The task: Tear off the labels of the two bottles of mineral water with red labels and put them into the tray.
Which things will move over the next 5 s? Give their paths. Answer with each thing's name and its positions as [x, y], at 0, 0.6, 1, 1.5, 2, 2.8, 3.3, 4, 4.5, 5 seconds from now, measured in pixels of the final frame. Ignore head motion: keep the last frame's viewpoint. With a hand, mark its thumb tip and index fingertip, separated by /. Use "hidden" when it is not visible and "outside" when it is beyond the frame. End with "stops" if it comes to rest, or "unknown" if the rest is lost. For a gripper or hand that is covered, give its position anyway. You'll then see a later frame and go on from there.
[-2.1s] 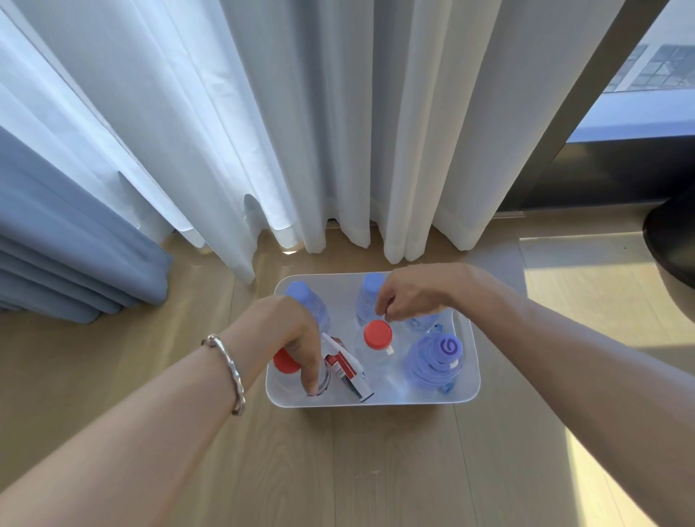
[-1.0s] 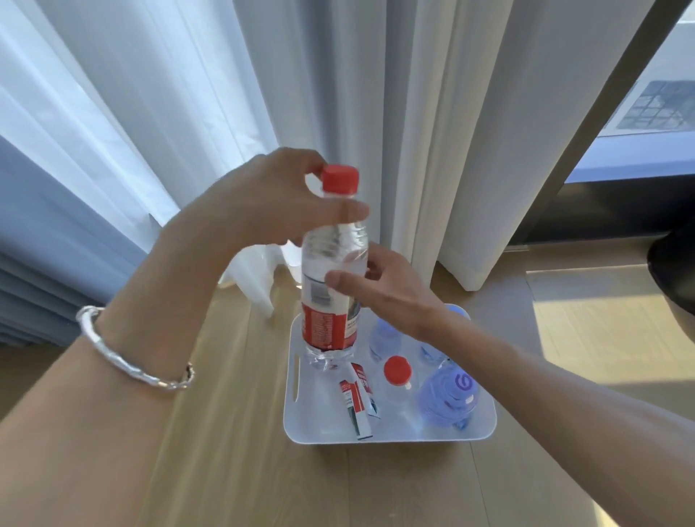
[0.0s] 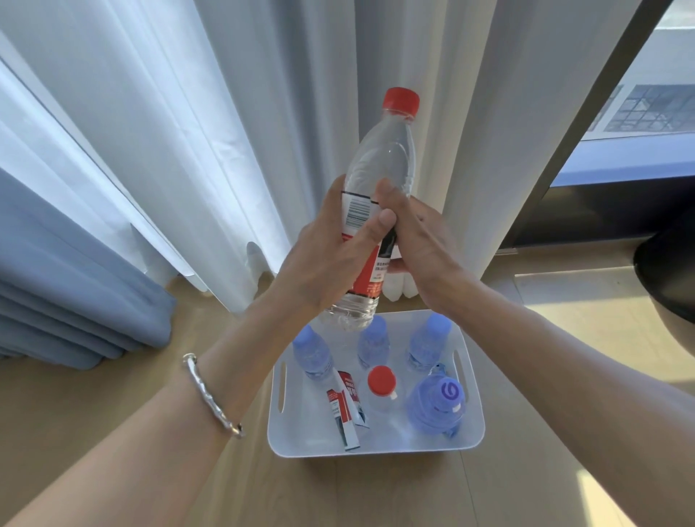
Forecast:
clear water bottle with red cap: [375, 212] [382, 208] [380, 209] [391, 211] [394, 206] [389, 211] [370, 226] [331, 247] [299, 228] [220, 185]
red and white bottle label: [366, 248] [370, 249] [365, 244] [369, 235] [372, 239] [362, 235] [364, 257] [333, 284] [350, 265] [356, 294]
left hand: [393, 206]/[370, 173] [367, 198]/[354, 214] [345, 195]/[345, 216] [309, 180]/[323, 191] [358, 208]/[353, 225] [308, 210]/[310, 199] [357, 184]/[352, 191] [325, 180]/[354, 208] [304, 165]/[289, 191] [232, 121]/[186, 157]
right hand: [377, 181]/[360, 211] [372, 182]/[373, 215] [375, 180]/[374, 217] [404, 175]/[381, 205] [396, 176]/[385, 208] [408, 168]/[383, 210] [377, 187]/[364, 226] [346, 206]/[349, 233] [343, 237]/[357, 239] [355, 269]/[379, 276]

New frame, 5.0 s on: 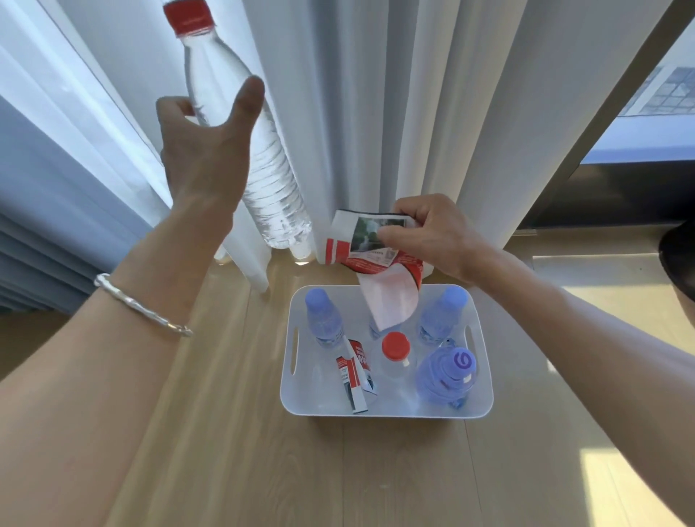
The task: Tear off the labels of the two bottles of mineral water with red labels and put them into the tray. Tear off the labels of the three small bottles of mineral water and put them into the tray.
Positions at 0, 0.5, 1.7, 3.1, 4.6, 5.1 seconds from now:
clear water bottle with red cap: [245, 136] [286, 201] [312, 356] [308, 379] stops
red and white bottle label: [376, 259] [349, 317] [361, 363] [351, 361] stops
small water bottle with blue cap: [443, 315] [443, 315] [443, 315] [443, 315] [455, 210] [466, 208]
clear and blue bottle label: hidden hidden hidden [436, 331] [432, 253] [447, 253]
left hand: [261, 66]/[211, 106] [301, 164]/[273, 161] [301, 373]/[330, 330] [375, 269]/[377, 256] [464, 235]/[447, 210] [477, 215]/[473, 201]
right hand: [376, 233]/[399, 242] [359, 293]/[354, 293] [340, 346]/[352, 354] [423, 272]/[429, 274] [417, 146]/[450, 142] [455, 69]/[446, 120]

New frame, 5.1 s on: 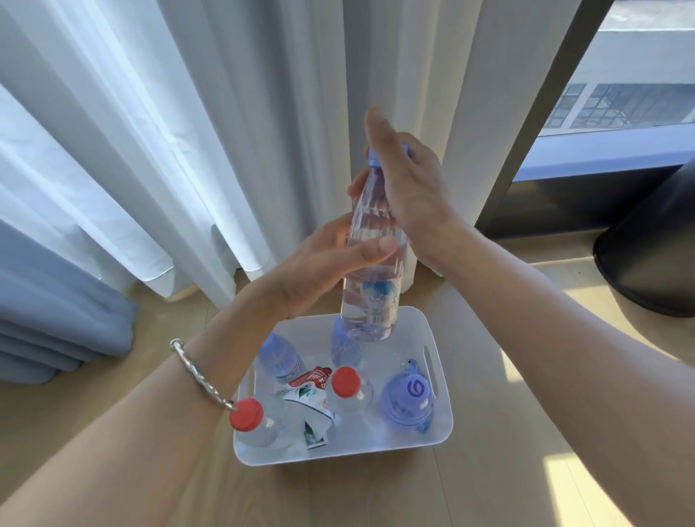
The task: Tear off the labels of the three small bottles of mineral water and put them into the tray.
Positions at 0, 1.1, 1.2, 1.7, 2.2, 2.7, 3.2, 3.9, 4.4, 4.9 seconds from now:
small water bottle with blue cap: [375, 250] [266, 196] [267, 197] [255, 204] [246, 199] [231, 199] [240, 198] [249, 221] [240, 222] [243, 229]
clear and blue bottle label: [374, 288] [288, 241] [289, 242] [287, 237] [288, 230] [277, 224] [293, 215] [298, 215] [289, 227] [299, 220]
left hand: [401, 247]/[402, 230] [305, 176]/[271, 178] [305, 178]/[271, 181] [262, 163]/[261, 181] [261, 163]/[248, 172] [223, 157]/[236, 171] [231, 155]/[236, 171] [262, 190]/[241, 193] [255, 203]/[234, 196] [267, 202]/[239, 203]
right hand: [366, 110]/[367, 156] [300, 219]/[310, 224] [299, 222]/[306, 229] [306, 211]/[308, 225] [306, 220]/[300, 224] [300, 199]/[288, 226] [302, 199]/[284, 209] [318, 196]/[301, 209] [268, 238]/[259, 224] [299, 211]/[288, 231]

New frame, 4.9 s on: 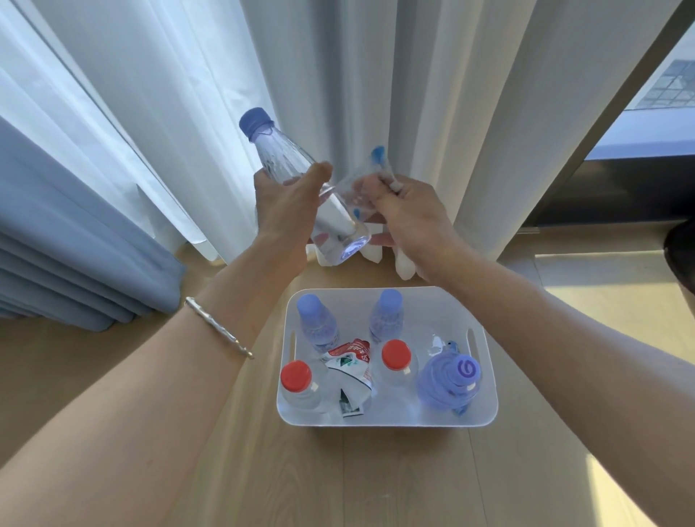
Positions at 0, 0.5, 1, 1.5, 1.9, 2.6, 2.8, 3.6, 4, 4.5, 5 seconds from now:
small water bottle with blue cap: [307, 190] [325, 192] [362, 211] [355, 209] [360, 209] [417, 227] [436, 235] [437, 317] [430, 330] stops
clear and blue bottle label: [368, 183] [449, 208] [422, 259] [423, 296] [415, 296] [420, 298] stops
small water bottle with blue cap: [387, 316] [387, 316] [387, 316] [387, 316] [387, 316] [387, 316] [387, 316] [387, 316] [384, 315] [363, 249] [378, 193]
clear and blue bottle label: hidden hidden hidden hidden hidden hidden hidden hidden hidden [367, 284] [378, 230]
left hand: [329, 165]/[297, 166] [335, 166]/[325, 171] [377, 191]/[358, 187] [368, 190]/[349, 182] [379, 191]/[355, 182] [450, 230]/[423, 175] [459, 259]/[434, 205] [384, 310]/[394, 295] [385, 301]/[395, 290] [365, 178]/[370, 168] [369, 167]/[380, 193]
right hand: [363, 175]/[349, 196] [449, 201]/[435, 210] [420, 261]/[423, 269] [428, 298]/[415, 290] [416, 311]/[411, 288] [398, 169]/[395, 190] [411, 188]/[417, 197] [418, 314]/[431, 290] [407, 319]/[415, 296] [360, 289]/[363, 268] [388, 188]/[363, 213]

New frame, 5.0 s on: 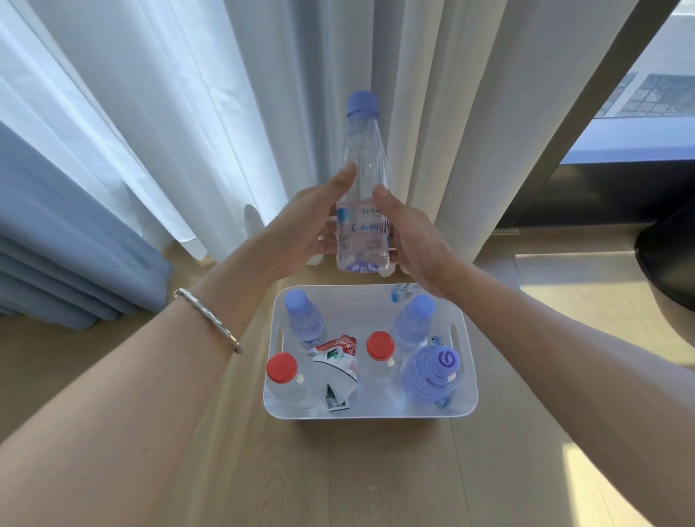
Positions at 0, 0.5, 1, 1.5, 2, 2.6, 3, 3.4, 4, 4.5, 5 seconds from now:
small water bottle with blue cap: [363, 190] [365, 184] [359, 190] [334, 192] [334, 189] [319, 184] [327, 179] [312, 179] [322, 173] [318, 200] [304, 190]
clear and blue bottle label: [363, 226] [372, 216] [365, 228] [341, 233] [341, 231] [330, 221] [350, 217] [342, 209] [377, 188] [346, 195] [342, 211]
left hand: [354, 165]/[365, 191] [358, 165]/[386, 173] [368, 188]/[354, 189] [356, 195]/[334, 192] [359, 198]/[327, 181] [334, 172]/[324, 180] [347, 173]/[325, 173] [310, 164]/[325, 184] [306, 157]/[352, 175] [338, 166]/[316, 189] [329, 166]/[295, 185]
right hand: [372, 186]/[349, 210] [393, 167]/[345, 196] [388, 184]/[365, 206] [345, 210]/[359, 224] [351, 214]/[348, 225] [339, 205]/[335, 222] [358, 211]/[354, 218] [368, 190]/[352, 211] [376, 182]/[351, 194] [352, 200]/[335, 209] [309, 239]/[320, 194]

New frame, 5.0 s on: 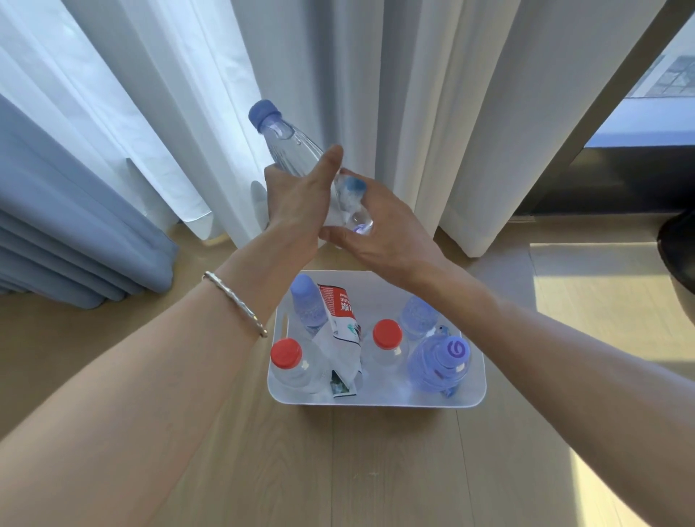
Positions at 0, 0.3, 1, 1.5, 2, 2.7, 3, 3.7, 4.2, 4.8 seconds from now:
small water bottle with blue cap: [312, 169] [316, 173] [303, 183] [307, 188] [310, 188] [311, 188] [314, 187] [324, 191] [338, 191] [381, 271]
clear and blue bottle label: [351, 192] [366, 168] [380, 212] [368, 247] [371, 234] [361, 263] [362, 264] [365, 272] [361, 268] [355, 263]
left hand: [338, 143]/[302, 164] [341, 140]/[308, 162] [303, 153]/[305, 164] [307, 160]/[308, 164] [311, 157]/[311, 167] [315, 159]/[313, 167] [318, 158]/[317, 162] [328, 166]/[325, 172] [364, 192]/[340, 172] [337, 276]/[338, 245]
right hand: [315, 220]/[328, 174] [361, 175]/[347, 197] [385, 204]/[385, 224] [366, 241]/[367, 246] [368, 232]/[373, 244] [363, 272]/[369, 273] [381, 277]/[377, 281] [370, 272]/[379, 265] [366, 186]/[355, 205] [359, 259]/[380, 243]

